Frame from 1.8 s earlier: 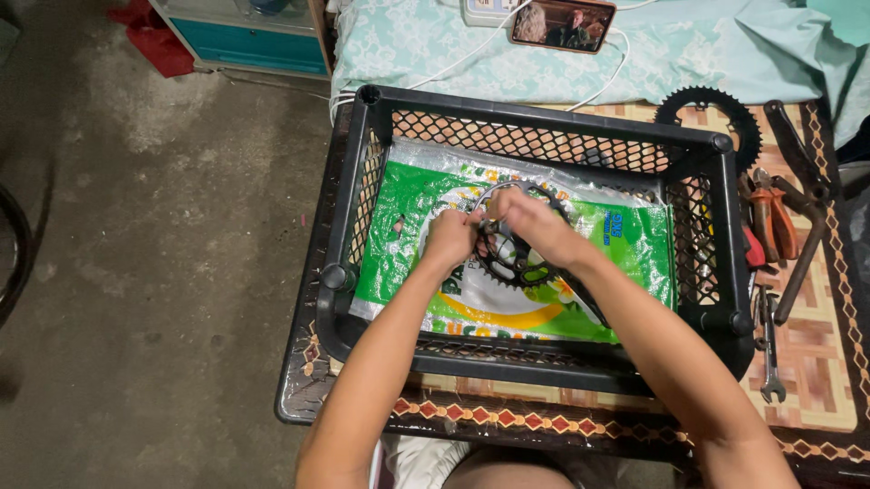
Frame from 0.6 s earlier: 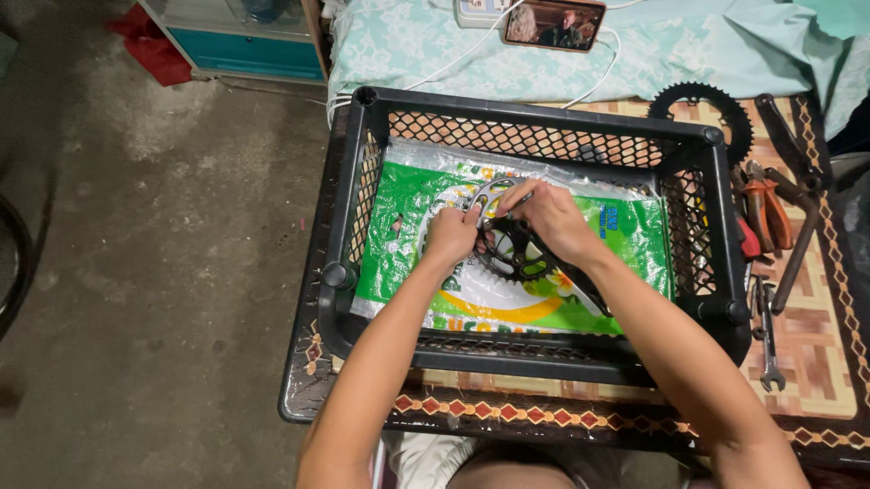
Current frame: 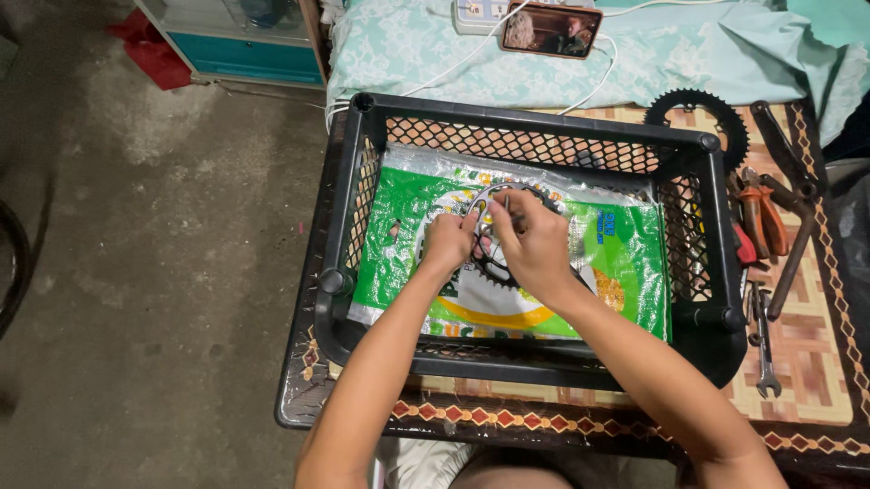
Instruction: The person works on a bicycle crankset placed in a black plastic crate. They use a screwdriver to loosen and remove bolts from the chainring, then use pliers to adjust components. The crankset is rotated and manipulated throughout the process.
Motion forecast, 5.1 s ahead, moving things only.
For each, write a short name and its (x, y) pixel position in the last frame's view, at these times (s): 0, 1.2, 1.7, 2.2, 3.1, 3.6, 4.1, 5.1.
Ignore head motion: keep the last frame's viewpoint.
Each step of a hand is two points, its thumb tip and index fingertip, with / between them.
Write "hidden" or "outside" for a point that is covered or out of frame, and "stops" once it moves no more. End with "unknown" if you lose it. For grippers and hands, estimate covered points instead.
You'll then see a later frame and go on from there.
dark L-shaped hex key: (507, 208) hidden (528, 203) (516, 198) (507, 203) stops
right hand: (497, 207)/(499, 202) (510, 208)/(510, 210) (531, 203)/(521, 186) (537, 189)/(517, 198) (508, 223)/(516, 194) (507, 222)/(506, 204) (503, 223)/(501, 210) (507, 224)/(509, 208)

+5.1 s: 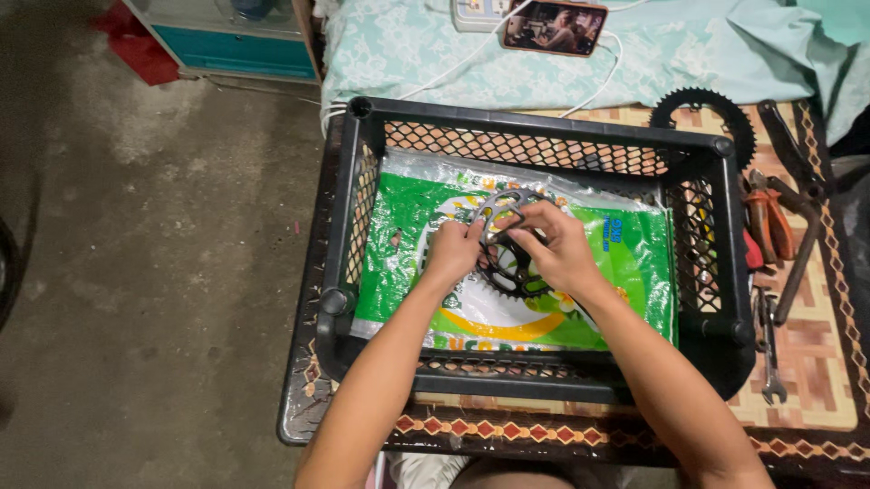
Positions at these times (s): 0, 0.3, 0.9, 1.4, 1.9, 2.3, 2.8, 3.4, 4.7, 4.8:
dark L-shaped hex key: (517, 213) (509, 215) (520, 221) (534, 210) (546, 206) (557, 214) (538, 224) (541, 221) (550, 208) (546, 209)
left hand: (483, 220)/(485, 248) (481, 219)/(487, 246) (480, 219)/(484, 246) (486, 223)/(485, 246) (492, 239)/(487, 244) (499, 232)/(499, 243) (491, 216)/(498, 235) (490, 220)/(497, 241) (485, 287)/(481, 270) (485, 286)/(479, 273)
right hand: (512, 233)/(514, 217) (508, 234)/(511, 220) (522, 227)/(521, 217) (534, 218)/(539, 208) (544, 210)/(548, 206) (560, 209)/(565, 204) (532, 229)/(538, 219) (534, 227)/(542, 218) (549, 205)/(556, 200) (547, 207)/(554, 203)

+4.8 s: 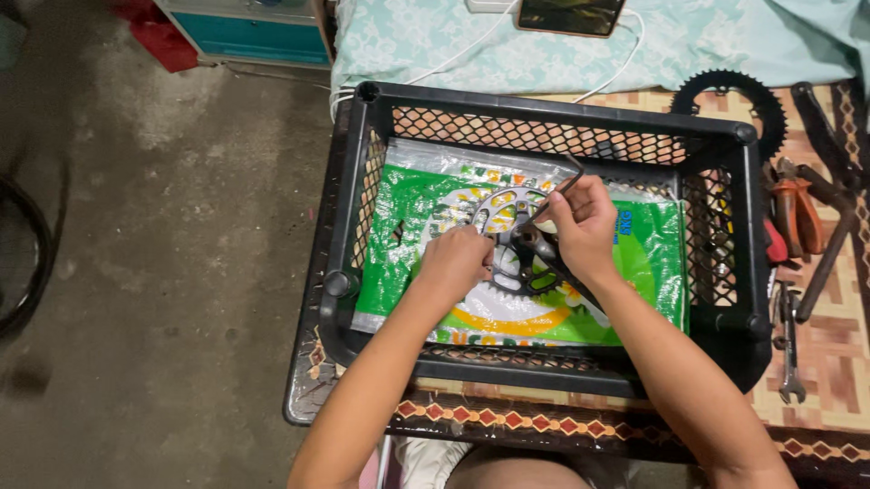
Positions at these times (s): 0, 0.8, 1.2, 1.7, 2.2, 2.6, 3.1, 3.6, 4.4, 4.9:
dark L-shaped hex key: (553, 198) (548, 193) (542, 199) (582, 182) (595, 179) (589, 241) (584, 242) (585, 242) hidden hidden
left hand: (489, 276)/(484, 262) (447, 213)/(443, 214) (507, 232)/(500, 221) (467, 221)/(467, 205) (465, 218)/(466, 202) (537, 278)/(534, 208) (537, 269)/(543, 203) (536, 271)/(548, 210) stops
right hand: (554, 196)/(561, 191) (542, 197)/(548, 196) (537, 201)/(547, 201) (582, 175)/(591, 175) (586, 193)/(599, 192) (602, 252)/(593, 239) (599, 250)/(587, 234) (594, 257)/(585, 237) (587, 250)/(568, 227) (586, 245)/(572, 230)

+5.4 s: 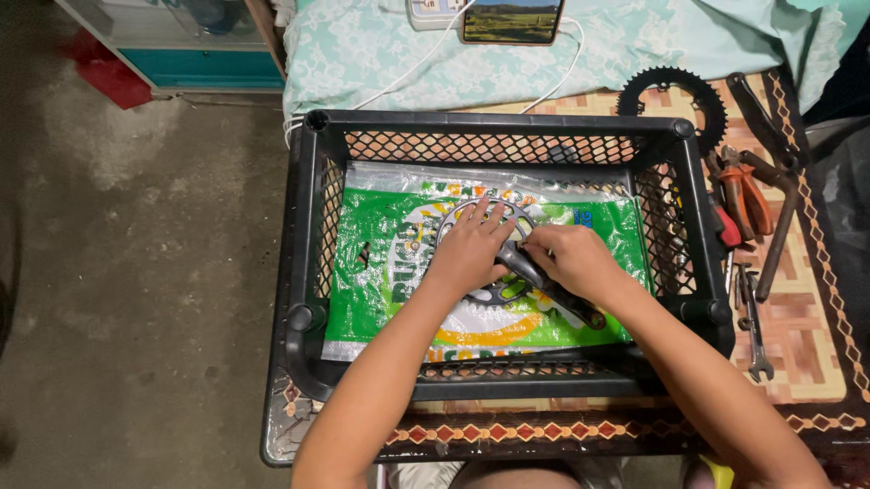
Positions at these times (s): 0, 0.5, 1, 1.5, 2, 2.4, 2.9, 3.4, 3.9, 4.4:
dark L-shaped hex key: hidden hidden hidden (553, 249) (550, 255) (534, 229) (515, 196) (521, 191) (516, 198) (525, 206)
left hand: (503, 272)/(513, 219) (506, 264)/(508, 223) (506, 266)/(507, 235) (500, 263)/(505, 235) (500, 264)/(505, 235) (503, 266)/(505, 239) (507, 264)/(502, 205) (501, 262)/(501, 203) (502, 265)/(503, 204) (502, 270)/(501, 213)
right hand: (527, 247)/(530, 245) (528, 249)/(544, 243) (537, 254)/(548, 233) (556, 252)/(568, 251) (556, 266)/(562, 268) (579, 243)/(561, 232) (525, 213)/(517, 189) (524, 233)/(537, 234) (522, 232)/(534, 233) (544, 220)/(546, 217)

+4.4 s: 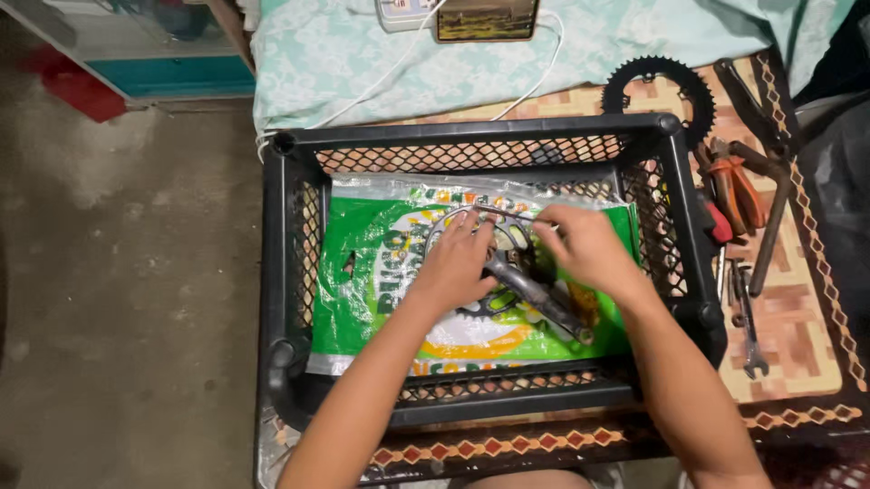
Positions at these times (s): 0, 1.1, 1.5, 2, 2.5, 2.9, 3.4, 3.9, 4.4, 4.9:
dark L-shaped hex key: (511, 215) (541, 230) (544, 241) (549, 241) (535, 230) (525, 222) (539, 235) (519, 220) (534, 242) (531, 245)
left hand: (492, 280)/(488, 222) (510, 242)/(516, 222) (516, 248)/(527, 238) (517, 251)/(519, 250) (514, 246)/(524, 243) (511, 249)/(525, 243) (518, 253)/(525, 251) (514, 233)/(518, 228) (536, 249)/(537, 242) (505, 238)/(496, 230)
right hand: (532, 229)/(534, 225) (530, 233)/(534, 224) (562, 264)/(534, 238) (565, 240)/(532, 240) (524, 250)/(542, 235) (524, 208)/(551, 227) (547, 235)/(533, 230) (556, 205)/(560, 218) (557, 225)/(547, 230) (529, 257)/(528, 253)

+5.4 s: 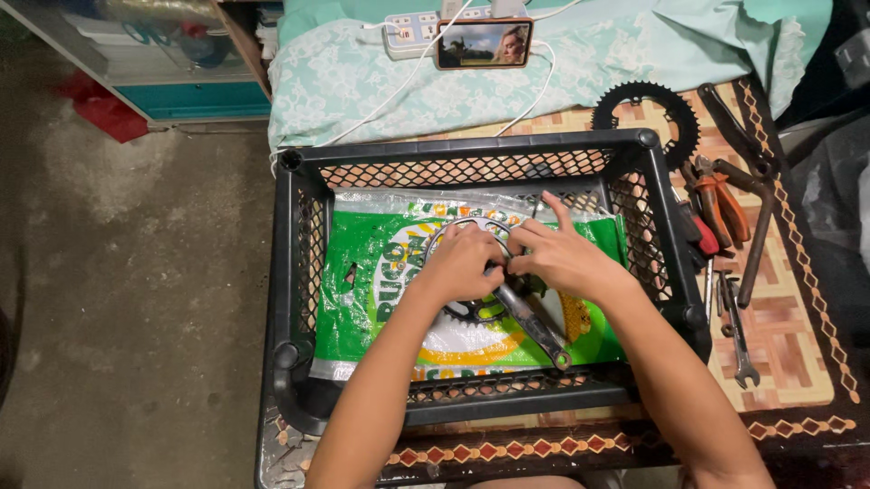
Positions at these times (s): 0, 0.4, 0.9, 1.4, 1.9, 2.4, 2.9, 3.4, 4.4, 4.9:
bicycle crankset with chainrings: (489, 276) (491, 276) (487, 270) (486, 264) (480, 255) (482, 255) (479, 256) (482, 260) (477, 273) (524, 268)
dark L-shaped hex key: (534, 213) (527, 216) (526, 217) (521, 206) (511, 201) (511, 201) (511, 201) (504, 187) (534, 210) (519, 181)
left hand: (497, 276)/(496, 270) (494, 296)/(495, 274) (487, 288)/(481, 258) (488, 282)/(484, 249) (484, 273)/(482, 239) (485, 274)/(483, 239) (488, 280)/(482, 243) (514, 213)/(509, 174) (520, 229)/(541, 185) (525, 199)/(519, 151)
right hand: (532, 269)/(517, 274) (532, 272)/(515, 270) (526, 270)/(513, 265) (513, 266)/(506, 257) (535, 218)/(540, 196) (522, 233)/(512, 246) (519, 233)/(508, 246) (520, 235)/(508, 248) (514, 248)/(505, 262) (543, 232)/(541, 253)

